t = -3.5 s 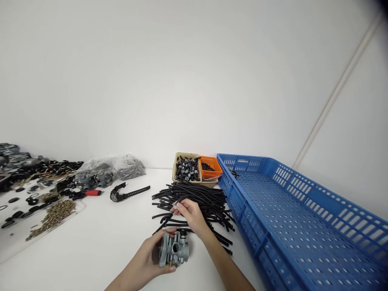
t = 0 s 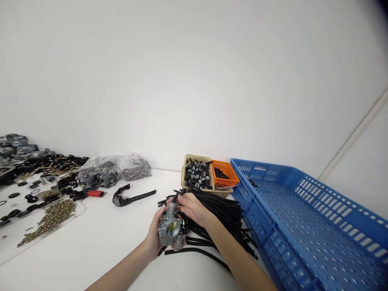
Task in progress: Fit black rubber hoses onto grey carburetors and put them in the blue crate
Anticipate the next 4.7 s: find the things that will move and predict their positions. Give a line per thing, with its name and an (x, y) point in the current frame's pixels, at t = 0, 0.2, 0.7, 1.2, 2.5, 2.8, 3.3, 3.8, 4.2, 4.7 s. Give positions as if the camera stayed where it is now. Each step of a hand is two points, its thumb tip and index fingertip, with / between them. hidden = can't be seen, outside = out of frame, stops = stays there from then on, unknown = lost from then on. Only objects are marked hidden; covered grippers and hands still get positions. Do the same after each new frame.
left hand: (166, 205)/(179, 211) (166, 205)/(177, 210) (166, 206)/(179, 218) (165, 203)/(176, 212) (169, 206)/(179, 213) (167, 205)/(179, 215) (166, 203)/(178, 216) (169, 206)/(178, 213) (168, 204)/(175, 213) (167, 204)/(174, 203)
right hand: (177, 198)/(169, 204) (175, 205)/(171, 204) (169, 208)/(165, 199) (178, 199)/(177, 203) (168, 211)/(165, 199) (178, 200)/(172, 203) (174, 203)/(168, 198) (168, 210)/(166, 204) (172, 205)/(166, 204) (169, 208)/(168, 205)

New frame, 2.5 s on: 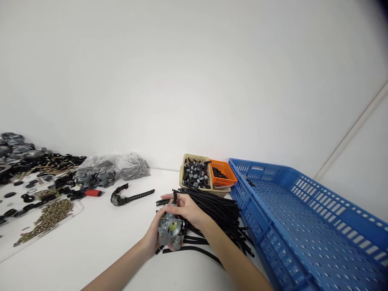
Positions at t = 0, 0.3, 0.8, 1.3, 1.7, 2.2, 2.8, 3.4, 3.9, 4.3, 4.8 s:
grey metal carburetor: (172, 229) (169, 226) (167, 224) (168, 227) (167, 226) (168, 227) (167, 225) (165, 222) (160, 213) (160, 204) (161, 202)
metal cap with curved black tube: (175, 198) (172, 195) (171, 194) (171, 198) (170, 197) (169, 197) (165, 195) (165, 194) (154, 188) (149, 187) (151, 183)
black rubber hose: hidden hidden hidden hidden hidden hidden hidden hidden (217, 222) (233, 206) (245, 209)
left hand: (167, 205)/(177, 212) (165, 204)/(177, 214) (164, 202)/(176, 215) (167, 205)/(176, 212) (166, 203)/(173, 212) (165, 204)/(173, 202) unknown
right hand: (166, 210)/(163, 198) (176, 199)/(170, 202) (172, 202)/(166, 197) (166, 209)/(164, 203) (170, 204)/(164, 203) (167, 207)/(166, 204) (160, 205)/(161, 201) (162, 205)/(163, 210) (190, 185)/(187, 180) (208, 173)/(209, 167) (214, 164)/(214, 162)

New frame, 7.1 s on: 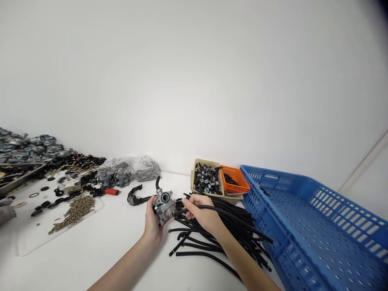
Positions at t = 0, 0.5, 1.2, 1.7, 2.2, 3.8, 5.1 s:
grey metal carburetor: (164, 207) (166, 206) (164, 206) (167, 208) (166, 211) (169, 210) (172, 217)
metal cap with curved black tube: (158, 184) (159, 185) (156, 185) (159, 187) (159, 189) (163, 186) (170, 189)
black rubber hose: (226, 212) (227, 231) (214, 246) (207, 253) (185, 261) (186, 199) (180, 203)
left hand: (158, 196)/(164, 196) (157, 195)/(161, 195) (157, 196)/(159, 196) (158, 199)/(161, 199) (157, 198)/(160, 199) (162, 198)/(169, 199) (170, 199)/(179, 200)
right hand: (182, 200)/(186, 211) (179, 210)/(185, 226) (179, 209)/(183, 227) (177, 213)/(181, 228) (178, 218)/(175, 230) (183, 200)/(186, 203) (182, 206)/(179, 204)

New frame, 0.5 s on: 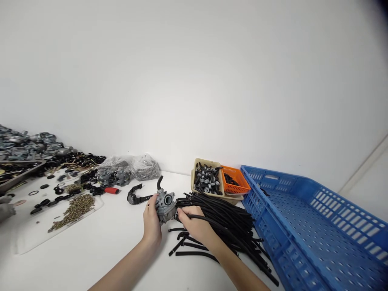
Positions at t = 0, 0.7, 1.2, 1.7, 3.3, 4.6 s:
grey metal carburetor: (166, 206) (164, 206) (167, 208) (166, 210) (169, 210) (172, 217)
metal cap with curved black tube: (159, 184) (156, 185) (159, 187) (159, 189) (164, 186) (170, 189)
black rubber hose: (227, 231) (215, 247) (207, 253) (185, 261) (187, 199) (180, 203)
left hand: (157, 195)/(161, 195) (158, 196)/(159, 196) (158, 198)/(161, 199) (157, 198)/(159, 198) (162, 198)/(169, 199) (170, 198)/(179, 200)
right hand: (179, 210)/(185, 226) (179, 209)/(183, 227) (177, 213)/(181, 228) (178, 218)/(174, 230) (183, 200)/(186, 203) (182, 206)/(179, 203)

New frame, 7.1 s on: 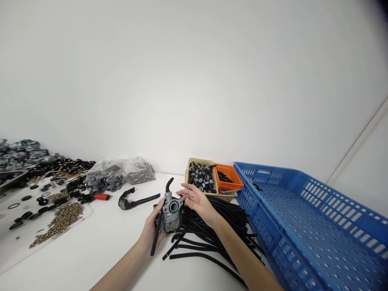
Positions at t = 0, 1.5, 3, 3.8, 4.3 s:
grey metal carburetor: (172, 213) (162, 209) (172, 235) (173, 230) (163, 213)
metal cap with curved black tube: (168, 187) (163, 185) (178, 203) (176, 199) (162, 195)
black rubber hose: (164, 205) (164, 207) (167, 244) (169, 239) (171, 213)
left hand: (166, 199)/(169, 197) (159, 198)/(158, 195) (172, 211)/(182, 216) (171, 208)/(178, 209) (152, 204)/(155, 194)
right hand: (185, 199)/(182, 185) (174, 213)/(171, 215) (176, 203)/(177, 200) (180, 199)/(177, 191) (157, 234)/(167, 198)

